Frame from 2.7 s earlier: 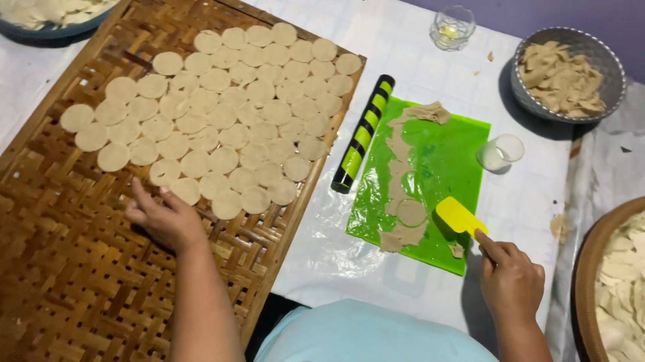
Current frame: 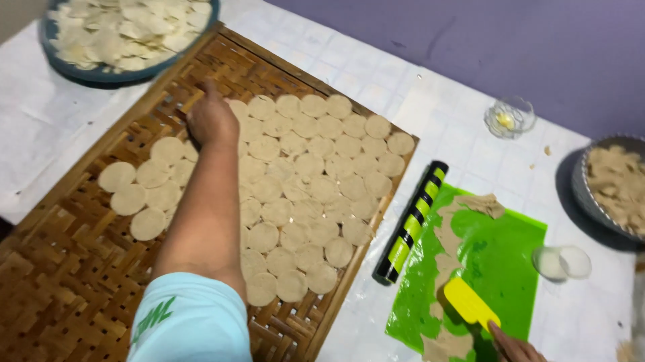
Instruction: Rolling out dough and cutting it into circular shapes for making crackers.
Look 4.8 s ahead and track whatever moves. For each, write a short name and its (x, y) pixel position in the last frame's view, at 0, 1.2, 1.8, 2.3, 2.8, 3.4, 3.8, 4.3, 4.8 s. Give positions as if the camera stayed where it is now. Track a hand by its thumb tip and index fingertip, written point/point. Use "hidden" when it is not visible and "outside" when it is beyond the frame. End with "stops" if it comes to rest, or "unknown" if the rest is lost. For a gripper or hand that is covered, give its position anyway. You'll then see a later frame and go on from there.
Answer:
yellow plastic spatula: (484, 315) (515, 242) (524, 267) (542, 322) stops
batch of beige dough scraps: (446, 251) (478, 202) (480, 235) (515, 270) (517, 267) (517, 267) (517, 267) (512, 251) (525, 253)
left hand: (222, 101)/(211, 80) (451, 276)/(464, 260) (466, 246)/(478, 220) (506, 272)/(511, 240) (495, 264)/(499, 241) (496, 258)/(499, 239) (498, 258)/(499, 235) (494, 234)/(492, 214) (512, 243)/(504, 216)
right hand: (506, 355)/(498, 325) (523, 263)/(515, 252) (538, 295)/(523, 271) (566, 336)/(560, 321) (621, 218)/outside outside outside (542, 257)/(553, 233) (528, 287)/(525, 273)

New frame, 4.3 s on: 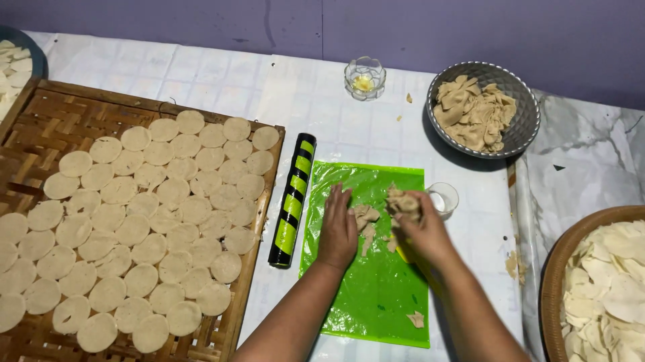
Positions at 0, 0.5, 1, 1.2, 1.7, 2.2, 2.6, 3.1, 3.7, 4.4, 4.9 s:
yellow plastic spatula: (402, 253) (402, 253) (466, 271) (456, 279) stops
black and green striped rolling pin: (292, 200) (292, 200) (292, 200) (292, 200) (292, 200) (293, 201) (352, 217) (360, 220) (360, 210) (353, 219) (353, 223)
small translucent cutter cup: (441, 200) (441, 200) (441, 200) (441, 200) (441, 200) (434, 205) (482, 219) stops
batch of beige dough scraps: (368, 221) (381, 219) (380, 227) (380, 224) (365, 229) (357, 217) stops
left hand: (350, 210)/(348, 190) (373, 212)/(364, 187) (369, 229)/(383, 214) (388, 224)/(386, 205) (359, 238)/(356, 212) (301, 230)/(277, 199) (312, 252)/(321, 213) (342, 195)/(341, 179) (341, 200)/(325, 198) (320, 194)/(318, 175) (324, 212)/(321, 185)
right hand: (398, 217)/(407, 190) (399, 248)/(393, 236) (449, 277)/(449, 259) (403, 257)/(402, 230) (367, 238)/(375, 224) (430, 211)/(437, 184) (429, 206)/(436, 189) (395, 198)/(400, 203) (391, 197)/(401, 205) (391, 200)/(395, 195) (381, 215)/(395, 194)

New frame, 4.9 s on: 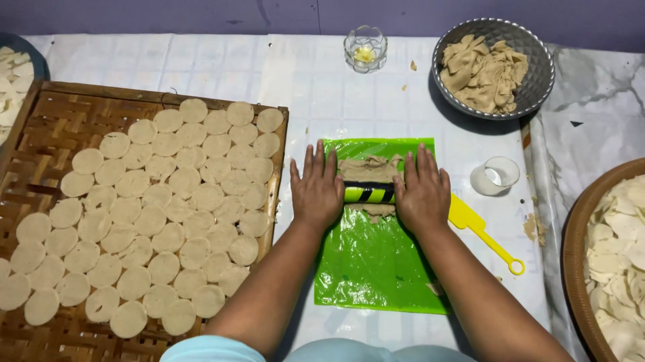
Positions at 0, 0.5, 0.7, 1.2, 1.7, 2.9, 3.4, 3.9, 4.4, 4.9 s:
black and green striped rolling pin: (368, 193) (367, 192) (368, 179) (372, 195) (372, 215) (376, 198) (372, 231) (371, 211) (371, 187) (365, 237)
left hand: (339, 181)/(334, 156) (342, 184)/(334, 167) (341, 156)/(334, 139) (349, 205)/(341, 178) (347, 221)/(350, 191) (343, 177)/(342, 151) (340, 249)/(342, 219) (348, 205)/(342, 181) (349, 157)/(338, 135) (317, 250)/(335, 219)
right hand: (396, 180)/(408, 158) (389, 185)/(409, 163) (390, 152)/(403, 134) (393, 201)/(406, 171) (397, 226)/(415, 195) (400, 173)/(406, 154) (402, 244)/(413, 212) (394, 207)/(412, 180) (393, 155)/(407, 132) (409, 254)/(398, 223)

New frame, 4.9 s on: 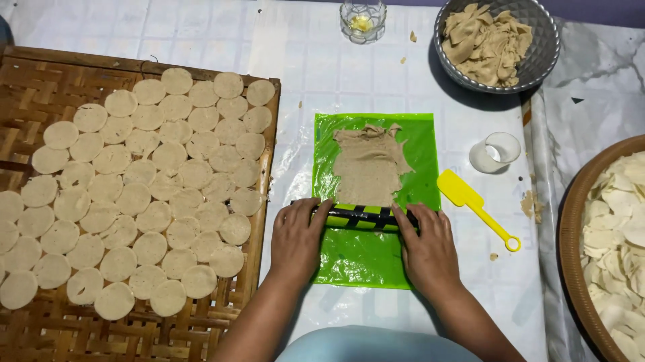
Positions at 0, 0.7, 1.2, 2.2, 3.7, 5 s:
black and green striped rolling pin: (361, 217) (361, 165) (360, 148) (367, 185) (367, 202) (355, 142)
left hand: (313, 230)/(331, 199) (339, 152)/(330, 130) (331, 118)/(328, 93) (336, 154)/(329, 128) (330, 212)/(333, 188) (328, 139)/(320, 116)
right hand: (405, 234)/(394, 203) (384, 152)/(401, 130) (380, 110)/(393, 90) (390, 151)/(401, 130) (403, 217)/(408, 190) (375, 144)/(397, 118)

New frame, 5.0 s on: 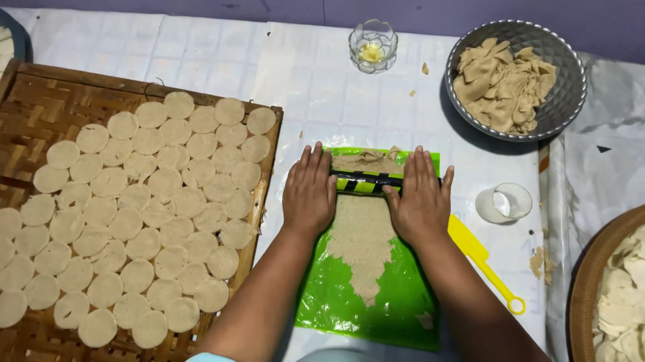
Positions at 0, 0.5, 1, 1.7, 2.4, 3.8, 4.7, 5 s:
black and green striped rolling pin: (363, 183) (365, 157) (362, 188) (363, 200) (361, 163) (361, 243) (367, 270) (366, 294)
left hand: (335, 180)/(328, 154) (331, 125)/(325, 103) (332, 183)/(323, 154) (331, 205)/(321, 176) (332, 135)/(321, 113) (325, 228)/(317, 199) (334, 244)/(327, 211) (335, 290)/(326, 254)
right hand: (384, 187)/(410, 159) (387, 120)/(397, 106) (384, 192)/(407, 160) (382, 220)/(407, 186) (381, 139)/(399, 112) (389, 235)/(408, 203) (395, 242)/(407, 214) (392, 293)/(414, 257)

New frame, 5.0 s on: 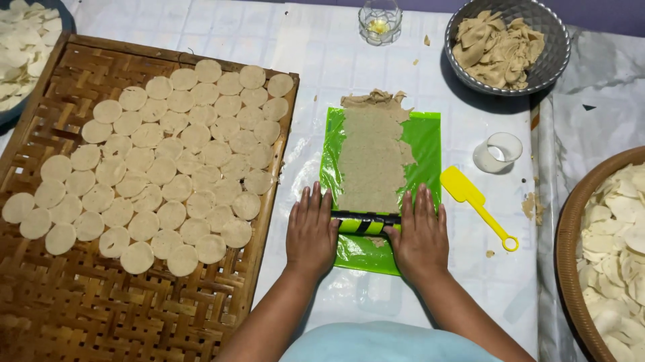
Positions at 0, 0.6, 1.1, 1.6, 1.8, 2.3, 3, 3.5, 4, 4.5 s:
black and green striped rolling pin: (364, 223) (367, 229) (373, 211) (375, 172) (373, 196) (374, 179) (365, 122) (360, 139) (360, 106) (367, 111)
left hand: (336, 218)/(328, 189) (332, 243)/(333, 214) (340, 217)/(339, 191) (351, 145)/(341, 126) (351, 185)/(342, 163) (340, 185)/(339, 162) (340, 84)/(327, 62) (336, 144)/(328, 119) (339, 81)/(329, 67) (351, 98)/(338, 79)
right hand: (387, 222)/(407, 191) (396, 244)/(410, 212) (407, 228)/(413, 203) (398, 139)/(411, 118) (395, 184)/(405, 161) (400, 196)/(406, 172) (380, 80)/(396, 61) (383, 141)/(394, 118) (376, 80)/(389, 67) (455, 179)/(460, 164)

